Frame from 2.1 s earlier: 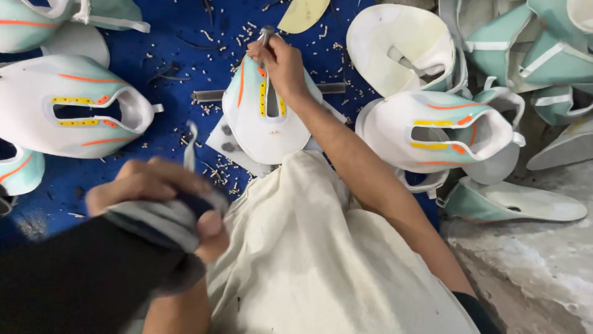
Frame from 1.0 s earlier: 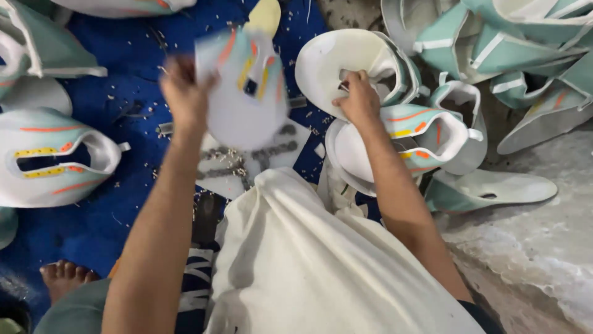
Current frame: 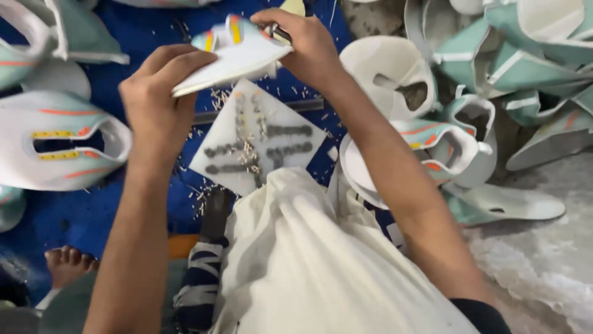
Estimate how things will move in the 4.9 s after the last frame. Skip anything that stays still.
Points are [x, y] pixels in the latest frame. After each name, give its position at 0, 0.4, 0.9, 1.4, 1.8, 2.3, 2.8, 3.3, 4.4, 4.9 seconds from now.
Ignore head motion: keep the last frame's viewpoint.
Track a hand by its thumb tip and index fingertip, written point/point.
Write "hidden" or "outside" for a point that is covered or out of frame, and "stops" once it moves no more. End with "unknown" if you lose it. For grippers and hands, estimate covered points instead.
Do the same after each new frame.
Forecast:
flat metal bar with cloth-wrapped handle: [206, 255] [206, 255] [206, 255] [206, 255] [206, 255] [203, 245] [197, 256] [209, 197] [241, 158] [243, 151]
thin metal hole punch: [278, 34] hidden hidden hidden [327, 95] [275, 110] [273, 121] [270, 126] [286, 82] [285, 80]
white and mint shoe upper with orange stripes: [236, 54] [239, 123] [263, 119] stops
left hand: [201, 75]/[209, 56] [222, 178]/[239, 156] [222, 141]/[203, 126] [233, 139]/[205, 113] [222, 172]/[204, 148] [231, 254]/[202, 223] [215, 256]/[183, 222] [249, 222]/[213, 192] [259, 200]/[230, 191] [256, 188]/[233, 178]
right hand: [261, 48]/[257, 20] [287, 155]/[267, 135] [315, 128]/[310, 110] [322, 117]/[318, 101] [319, 100]/[318, 93] [269, 113]/[267, 109] [270, 127]/[264, 122] [269, 131]/[261, 119] [282, 81]/[279, 83] [279, 83]/[276, 83]

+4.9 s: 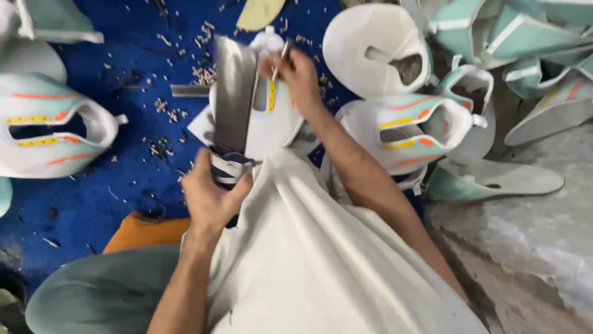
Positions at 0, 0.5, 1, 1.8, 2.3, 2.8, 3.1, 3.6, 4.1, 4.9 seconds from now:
flat metal bar with cloth-wrapped handle: [231, 130] [239, 137] [250, 115] [240, 124] [131, 209] [213, 154] [220, 153] [223, 147] [195, 158] [152, 145]
thin metal hole punch: [280, 61] [284, 58] [284, 55] [284, 52] [247, 83] hidden hidden hidden [248, 83] [246, 63]
left hand: [249, 173]/[225, 162] [251, 172]/[228, 162] [251, 160]/[228, 146] [248, 160]/[226, 151] [213, 231]/[173, 229] [233, 188]/[208, 176] [236, 185]/[212, 179] [238, 176]/[216, 170] [220, 182]/[203, 182] [216, 190]/[186, 182]
right hand: [273, 64]/[270, 64] [278, 54]/[271, 57] [271, 65]/[267, 63] [284, 51]/[277, 53] [240, 92]/[240, 93] [251, 103]/[247, 93] [250, 110]/[243, 102] [257, 106]/[249, 99] [242, 78]/[243, 83] [242, 62]/[240, 66]

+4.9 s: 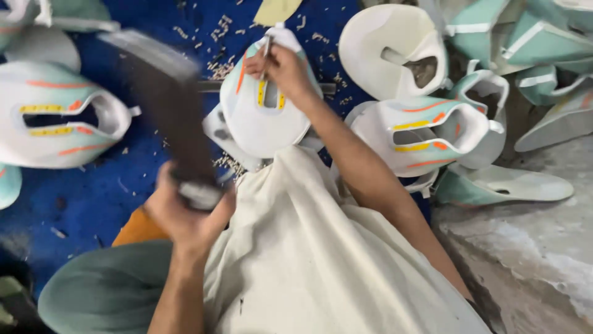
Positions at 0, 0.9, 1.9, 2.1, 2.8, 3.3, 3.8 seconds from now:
flat metal bar with cloth-wrapped handle: [176, 135] [231, 122] [95, 217] [104, 248] [218, 216] [215, 222] [199, 199]
thin metal hole punch: [266, 54] [272, 56] [268, 22] [266, 33] [309, 52] [283, 123] [282, 36]
left hand: [235, 183]/[205, 174] [248, 151]/[226, 145] [223, 201]/[160, 184] [235, 154]/[204, 143] [230, 237]/[195, 226] [228, 240]/[193, 233] [225, 238]/[198, 218]
right hand: [262, 52]/[259, 57] [264, 55]/[262, 54] [257, 29]/[259, 29] [256, 40]/[259, 35] [306, 61]/[301, 62] [280, 125]/[283, 114] [272, 36]/[274, 36]

